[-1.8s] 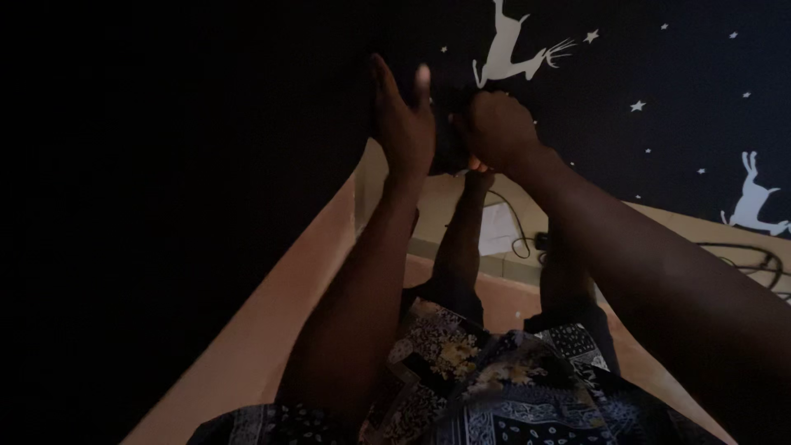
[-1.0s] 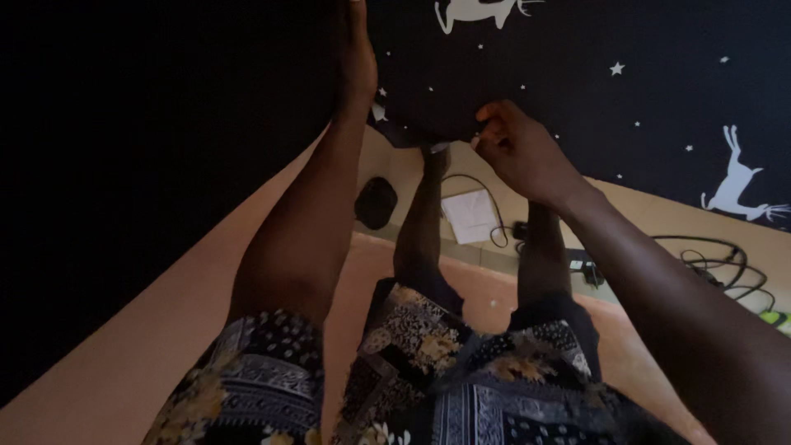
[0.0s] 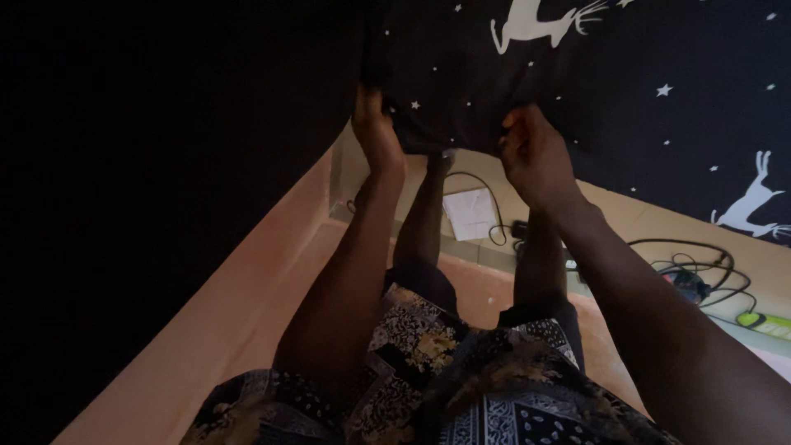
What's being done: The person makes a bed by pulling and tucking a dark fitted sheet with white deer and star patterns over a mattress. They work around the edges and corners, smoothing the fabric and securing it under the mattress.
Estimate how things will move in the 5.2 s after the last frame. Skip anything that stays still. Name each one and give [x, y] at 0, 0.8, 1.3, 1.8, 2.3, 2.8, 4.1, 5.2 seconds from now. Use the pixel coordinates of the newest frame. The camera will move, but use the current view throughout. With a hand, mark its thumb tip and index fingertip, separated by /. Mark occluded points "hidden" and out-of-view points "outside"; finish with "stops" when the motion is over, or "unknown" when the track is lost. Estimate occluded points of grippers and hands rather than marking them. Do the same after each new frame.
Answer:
dark bed sheet with white deer and stars: [569, 87] [554, 88] [540, 102] [535, 102] [531, 95] [547, 100] [550, 104] [561, 101]
left hand: [373, 90]/[360, 81] [404, 139]/[398, 134] [395, 131]/[371, 108] [397, 158]/[402, 115] [401, 152]/[402, 114] [400, 124]/[401, 120] [398, 124]/[372, 78] [362, 30]/[356, 15]
right hand: [508, 138]/[510, 124] [498, 149]/[509, 124] [462, 201]/[464, 189] [427, 174]/[419, 126] [425, 167]/[417, 120] [436, 176]/[430, 134] [444, 156]/[436, 118] [447, 165]/[443, 120]

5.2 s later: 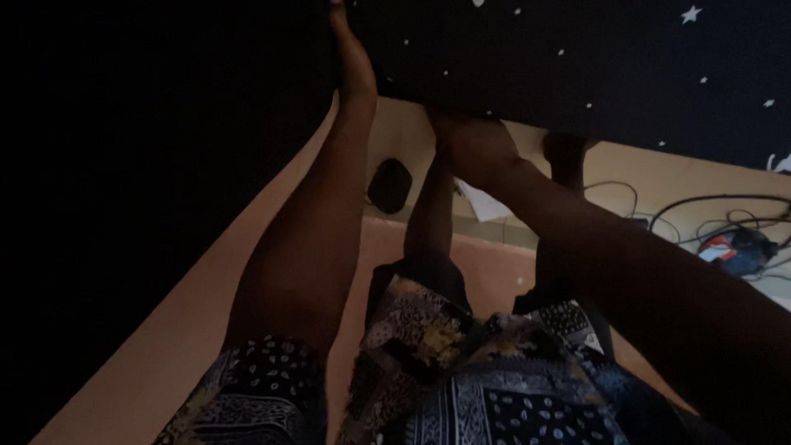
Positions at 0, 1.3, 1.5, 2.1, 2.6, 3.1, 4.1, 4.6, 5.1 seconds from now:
dark bed sheet with white deer and stars: [562, 62] [550, 67] [542, 72] [545, 74] [556, 63] [565, 36] outside [565, 35] [572, 38]
left hand: [332, 17]/[330, 3] [378, 99]/[371, 63] [374, 121]/[355, 74] [391, 120]/[382, 87] [392, 110]/[427, 100] [398, 118]/[438, 101] [402, 64]/[425, 61] [414, 36]/[426, 73] outside/[344, 14]
right hand: [443, 149]/[433, 102] [434, 139]/[433, 109] [438, 142]/[426, 107] [439, 146]/[429, 104] [558, 129]/[529, 107] [604, 93]/[531, 73] [597, 70]/[555, 32] [601, 77]/[539, 39] [597, 82]/[539, 46]

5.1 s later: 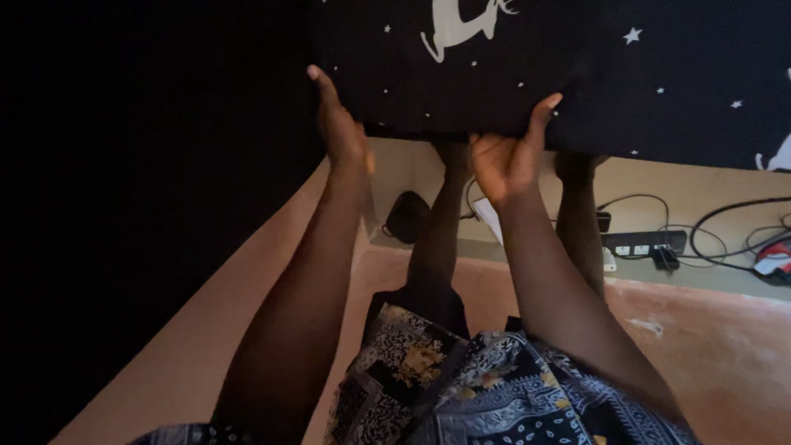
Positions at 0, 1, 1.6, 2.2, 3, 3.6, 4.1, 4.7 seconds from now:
dark bed sheet with white deer and stars: [538, 72] [569, 63] [567, 28] [573, 18] [585, 74] [702, 18] outside outside
left hand: [313, 70]/[343, 77] [423, 125]/[449, 149] [426, 116]/[476, 120] [428, 105]/[482, 114] [525, 144]/[564, 135] [559, 117]/[598, 107] [553, 118]/[557, 108] outside
right hand: [558, 108]/[514, 81] [562, 104]/[501, 84] [565, 101]/[505, 83] [564, 98]/[520, 80] [751, 187]/[676, 146] outside/[729, 83] outside/[719, 81] outside

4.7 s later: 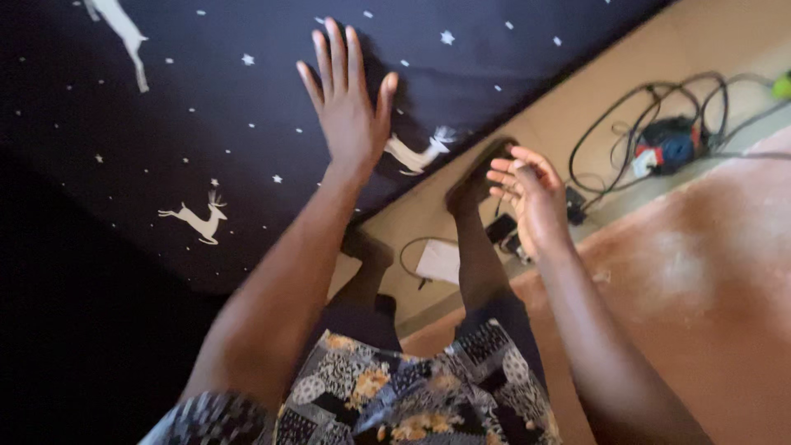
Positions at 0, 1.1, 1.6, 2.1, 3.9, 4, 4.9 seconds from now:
dark bed sheet with white deer and stars: [272, 111] outside outside outside hidden outside outside
left hand: [397, 81]/[355, 34] [773, 29]/outside unknown
right hand: [516, 165]/[512, 151] [724, 94]/[710, 87] unknown

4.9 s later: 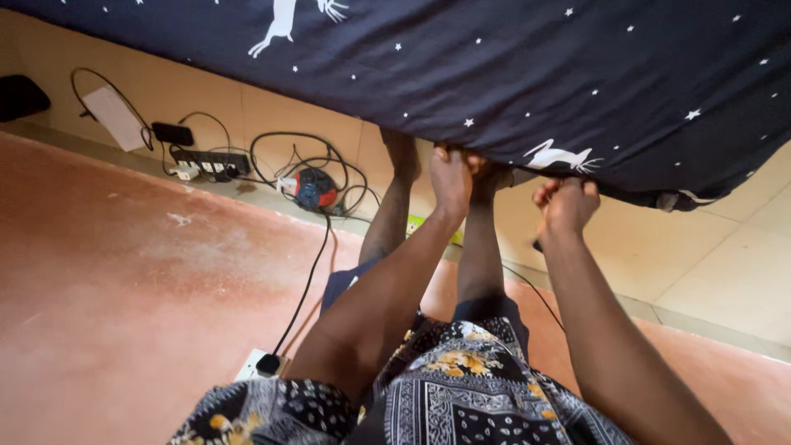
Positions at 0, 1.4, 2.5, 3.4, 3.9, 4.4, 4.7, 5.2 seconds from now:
dark bed sheet with white deer and stars: [457, 74] outside [424, 26] [497, 59] [529, 69] [533, 77] [590, 92] [577, 76]
left hand: [459, 149]/[464, 145] [424, 117]/[443, 119] [446, 124]/[470, 119] [548, 159]/[566, 174] [584, 155]/[586, 134] [587, 157]/[569, 164] [678, 239]/[699, 211] [688, 232]/[678, 202]
right hand: [567, 177]/[568, 176] [620, 177]/[571, 148] [626, 132]/[578, 97] [725, 191]/[656, 157] [715, 181]/[656, 162] [694, 189]/[684, 193] [746, 196]/[749, 189] [729, 163]/[714, 154]

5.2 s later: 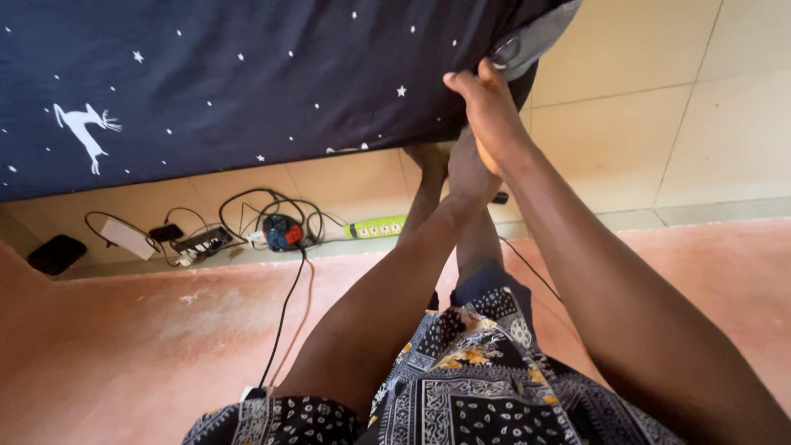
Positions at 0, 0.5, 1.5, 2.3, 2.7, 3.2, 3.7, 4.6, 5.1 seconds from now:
dark bed sheet with white deer and stars: [278, 80] [260, 74] [322, 75] [398, 6] outside [414, 24] [397, 32] [394, 5] outside
left hand: [512, 148]/[497, 123] [477, 166]/[473, 139] [496, 143]/[503, 95] [488, 135]/[491, 91] [494, 137]/[488, 94] [557, 105]/[506, 92] [541, 89]/[505, 24] [532, 20]/[520, 17] [530, 15]/[500, 3]
right hand: [456, 82]/[458, 76] [440, 43]/[438, 43] [473, 16]/[478, 40] [471, 24]/[460, 59] [462, 50]/[448, 64] [547, 27]/[545, 36] outside outside outside

